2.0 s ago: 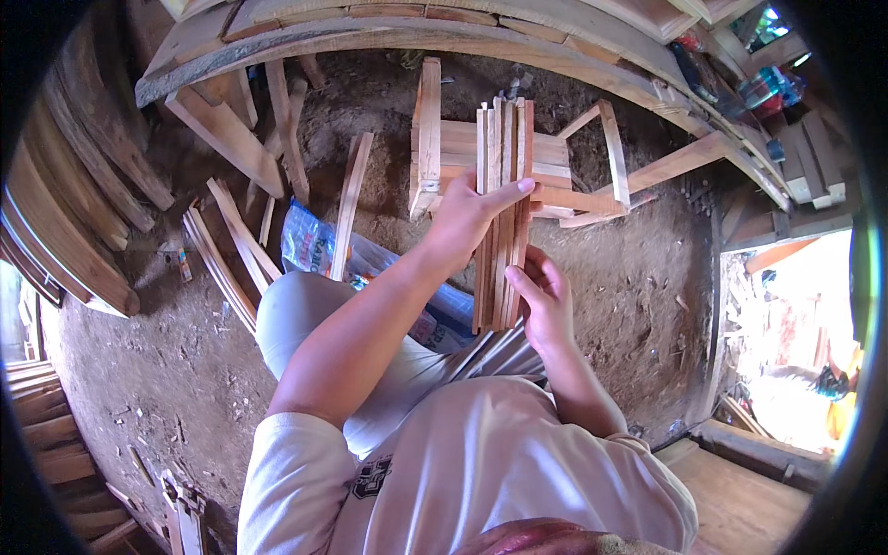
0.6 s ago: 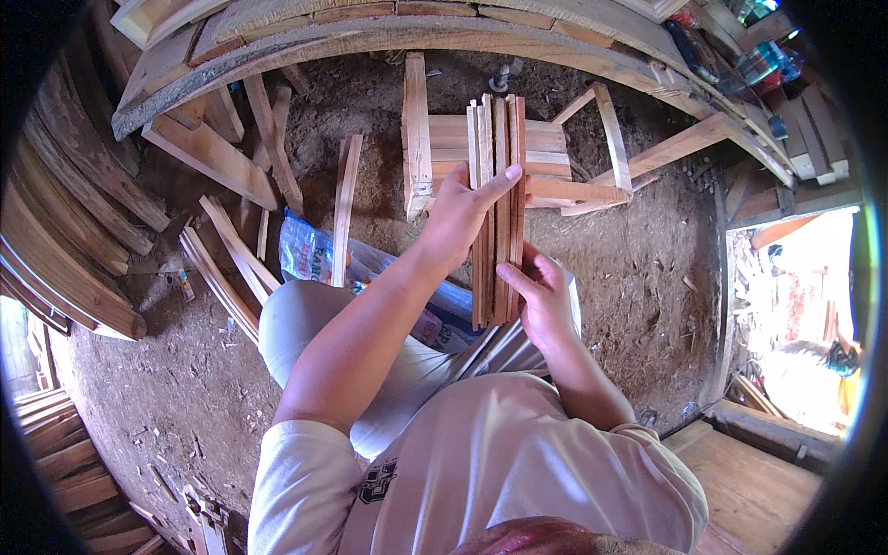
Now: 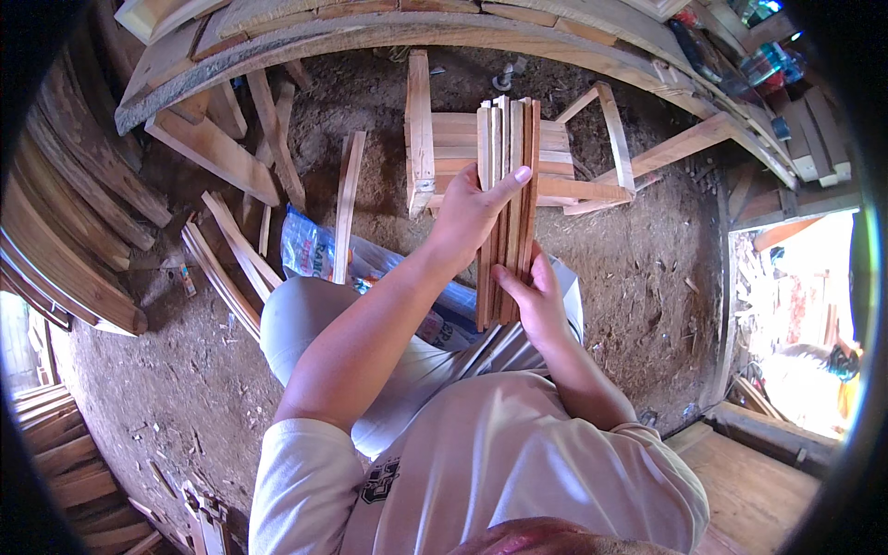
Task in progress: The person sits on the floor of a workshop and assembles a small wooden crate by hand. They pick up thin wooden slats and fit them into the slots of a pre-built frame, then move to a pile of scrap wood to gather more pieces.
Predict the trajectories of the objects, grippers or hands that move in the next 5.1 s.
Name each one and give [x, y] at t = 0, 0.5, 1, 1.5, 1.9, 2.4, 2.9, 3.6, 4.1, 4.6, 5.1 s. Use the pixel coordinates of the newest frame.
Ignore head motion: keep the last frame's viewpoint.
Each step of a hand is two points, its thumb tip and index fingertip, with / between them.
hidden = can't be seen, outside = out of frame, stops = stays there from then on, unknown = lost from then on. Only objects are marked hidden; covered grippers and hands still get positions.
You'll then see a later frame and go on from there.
bundle of thin wooden slats: [508, 212] [508, 213] [504, 210] [330, 223] [341, 243] [361, 236] [377, 227] [386, 222] [386, 223] [387, 226] [383, 231]
reddish wooden slat: hidden hidden hidden [472, 167] [405, 186] [413, 186] [416, 191] [430, 188] stops
left hand: [521, 172]/[515, 173] [521, 171]/[514, 172] [531, 183]/[519, 180] [360, 178]/[345, 183] [355, 204]/[355, 212] [373, 201]/[376, 210] [390, 200]/[393, 206] [404, 198]/[408, 196] [405, 200]/[410, 196] [404, 204]/[410, 198] [397, 207]/[402, 205]
right hand: [495, 267]/[508, 239] [491, 268]/[505, 241] [525, 248]/[508, 238] [520, 194]/[511, 163] [419, 174]/[421, 171] [424, 174]/[425, 173] [431, 188]/[433, 184] [431, 187]/[433, 184] [428, 192]/[432, 186] [400, 175]/[389, 160] [399, 138]/[398, 126]

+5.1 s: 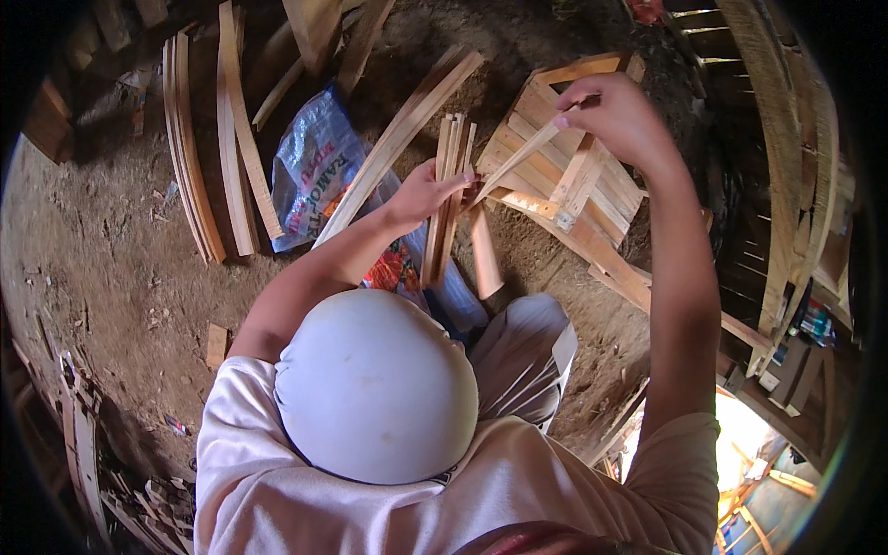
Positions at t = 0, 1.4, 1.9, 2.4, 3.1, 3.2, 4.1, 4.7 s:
bundle of thin wooden slats: [445, 201] [405, 213] stops
wooden crate frame: [586, 178] [586, 178] [586, 178] [586, 178] [593, 205] [592, 213] [598, 294] [618, 307]
reddish wooden slat: [484, 251] [484, 251] [438, 239] [438, 235] [255, 80] [174, 144] [632, 408] [711, 432]
pale wooden slat: [520, 157] [524, 169] [525, 169] [550, 168] hidden hidden hidden hidden
left hand: [470, 177]/[470, 173] [447, 216]/[426, 202] [441, 226]/[432, 206] [444, 202]/[437, 202] [287, 141]/[281, 117] [215, 108]/[208, 85] [515, 310]/[478, 232] [629, 361]/[625, 320]
right hand: [558, 125]/[562, 107] [549, 182]/[552, 176] [545, 184]/[548, 173] [667, 195]/[675, 153] [554, 160]/[583, 157] [566, 185]/[586, 196] [689, 389]/[676, 367] [694, 383]/[685, 371]

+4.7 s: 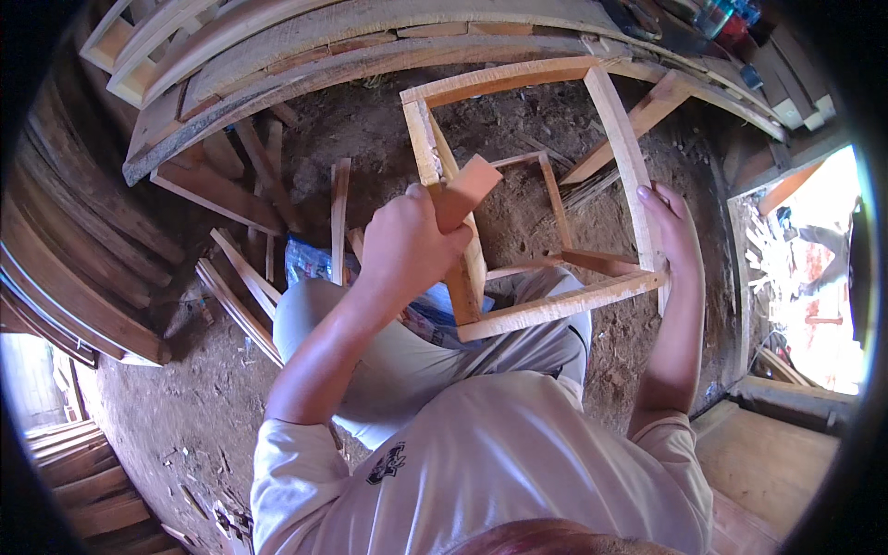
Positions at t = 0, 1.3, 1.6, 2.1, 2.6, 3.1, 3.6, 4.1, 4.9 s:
wooden crate frame: [527, 208] [562, 190] stops
reddish wooden slat: [458, 198] [503, 218] [515, 268] [512, 274] [519, 275] [485, 203] [526, 229] [583, 231] [581, 238]
left hand: [453, 229]/[422, 213] [513, 263]/[508, 213] [512, 289]/[522, 248] [507, 299]/[516, 253] [517, 292]/[530, 248] [512, 251]/[484, 203] [244, 281]/[450, 100] [506, 259]/[512, 223] [527, 306]/[535, 218]
right hand: [647, 188]/[645, 191] [578, 292]/[589, 220] [626, 272]/[612, 237] [614, 281]/[615, 239] [625, 282]/[618, 235] [629, 285]/[653, 236] [592, 260]/[605, 191] [648, 228]/[635, 196] [623, 275]/[634, 214]

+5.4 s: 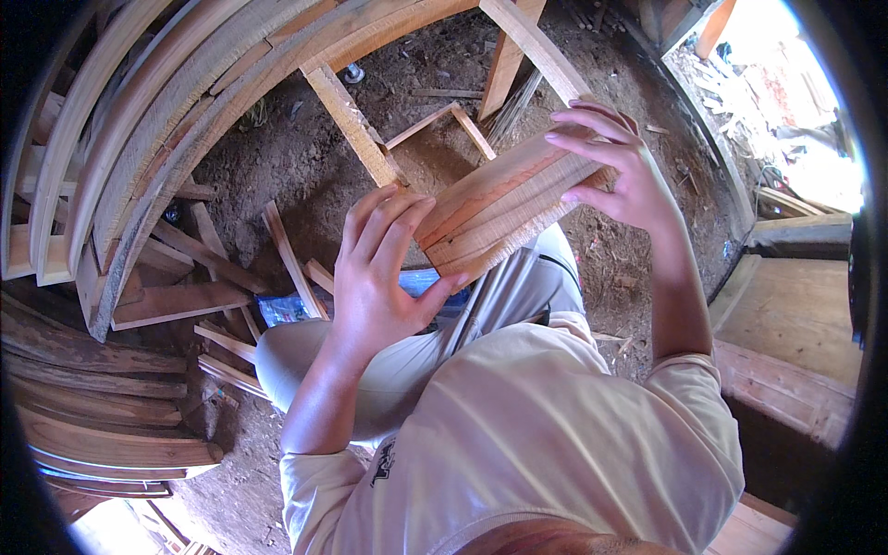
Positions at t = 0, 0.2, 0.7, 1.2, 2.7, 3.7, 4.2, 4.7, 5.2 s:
bundle of thin wooden slats: [322, 277] [322, 277] [322, 277] [339, 289] [233, 270] [276, 250] [261, 245] [202, 289] [227, 261]
reddish wooden slat: [502, 183] [502, 183] [470, 189] stops
pale wooden slat: hidden hidden hidden hidden hidden hidden [289, 172] [484, 109] [500, 142]
left hand: [455, 271]/[429, 200] [458, 273]/[431, 199] [250, 300]/[266, 293] [371, 343]/[370, 345] [280, 282]/[275, 248] [252, 220]/[277, 190] [257, 209]/[273, 196] [192, 243]/[206, 230] [219, 221]/[228, 214]
right hand: [573, 197]/[552, 140] [570, 196]/[552, 139] [587, 185]/[561, 132] [617, 187]/[585, 112] [625, 190]/[610, 119] [337, 243]/[318, 179] [346, 193]/[336, 161] [553, 99]/[525, 78] [549, 121]/[527, 104]

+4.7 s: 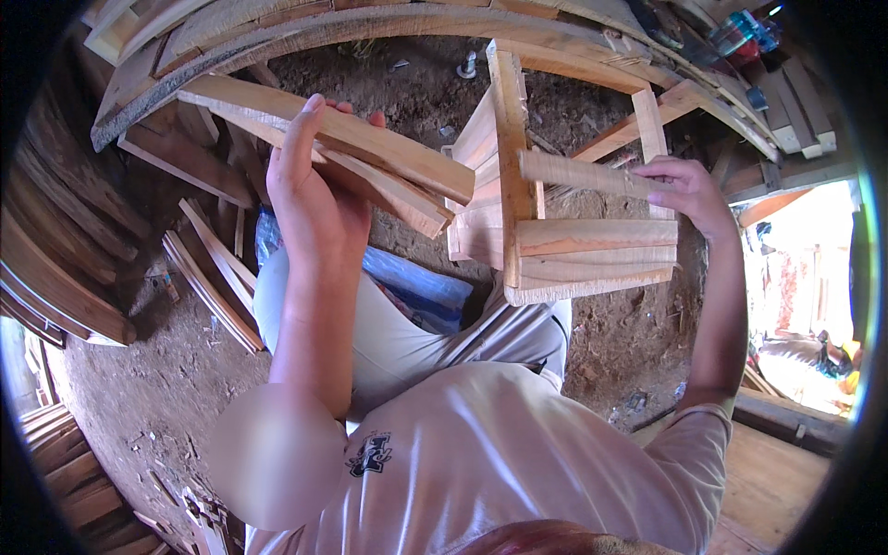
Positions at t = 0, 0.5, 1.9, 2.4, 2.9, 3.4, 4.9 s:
bundle of thin wooden slats: [333, 150] [362, 147] [338, 138] [347, 139] [393, 146] [406, 164] [347, 139]
pale wooden slat: [594, 176] [589, 208] [598, 210] stops
grey-brown wooden slat: hidden hidden [570, 166] [586, 178] [602, 165] stops
pale wooden slat: hidden hidden hidden hidden hidden [424, 91] [582, 146]
left hand: [311, 103]/[326, 103] [352, 104]/[358, 106] [349, 106]/[333, 101] [355, 106]/[344, 104] [411, 131]/[415, 101] [436, 153]/[443, 100] [330, 117]/[336, 90]
right hand: [650, 203]/[637, 174] [636, 216]/[626, 194] [613, 175]/[614, 162] [626, 187]/[623, 173] [470, 202]/[461, 160] [504, 170]/[499, 167] [600, 157]/[576, 128]

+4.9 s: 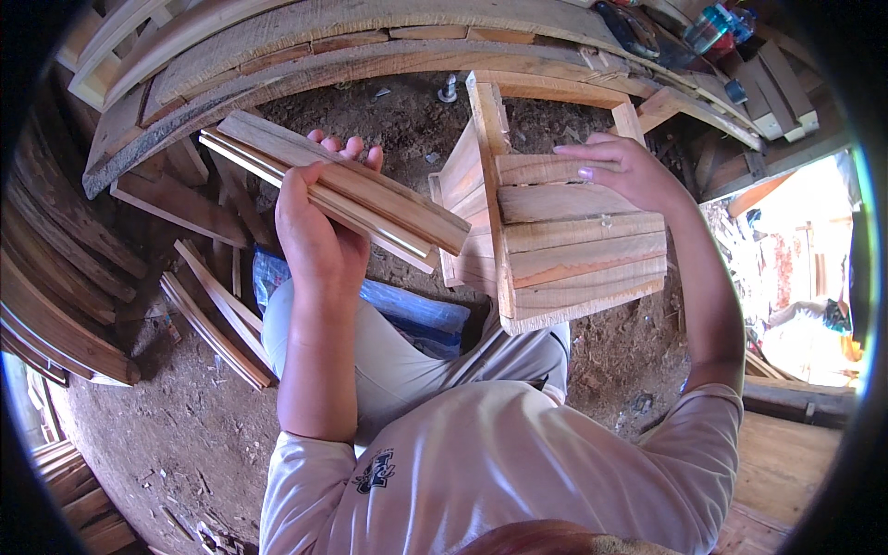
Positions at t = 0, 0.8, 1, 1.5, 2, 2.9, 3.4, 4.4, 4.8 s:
bundle of thin wooden slats: [337, 187] [370, 214] [372, 214] [315, 192] [328, 190] [311, 211] [324, 191] [334, 206] [543, 80]
pale wooden slat: hidden [390, 157] [393, 155] [558, 128] [560, 142] [571, 148] stops
pale wooden slat: hidden hidden hidden hidden hidden [327, 167] [569, 98] [562, 128] [562, 128]
left hand: [318, 166]/[322, 135] [400, 187]/[400, 128] [432, 209]/[418, 142] [320, 174]/[312, 125] [331, 165]/[329, 124] [402, 184]/[399, 114] [317, 155]/[346, 127] [338, 188]/[358, 142] [429, 161]/[421, 128]
right hand: [585, 176]/[559, 150] [488, 218]/[474, 169] [479, 218]/[475, 178] [585, 130]/[588, 127] [581, 146]/[580, 139] [461, 235]/[437, 178] [623, 126]/[604, 97] [468, 242]/[442, 164] [595, 102]/[591, 83]

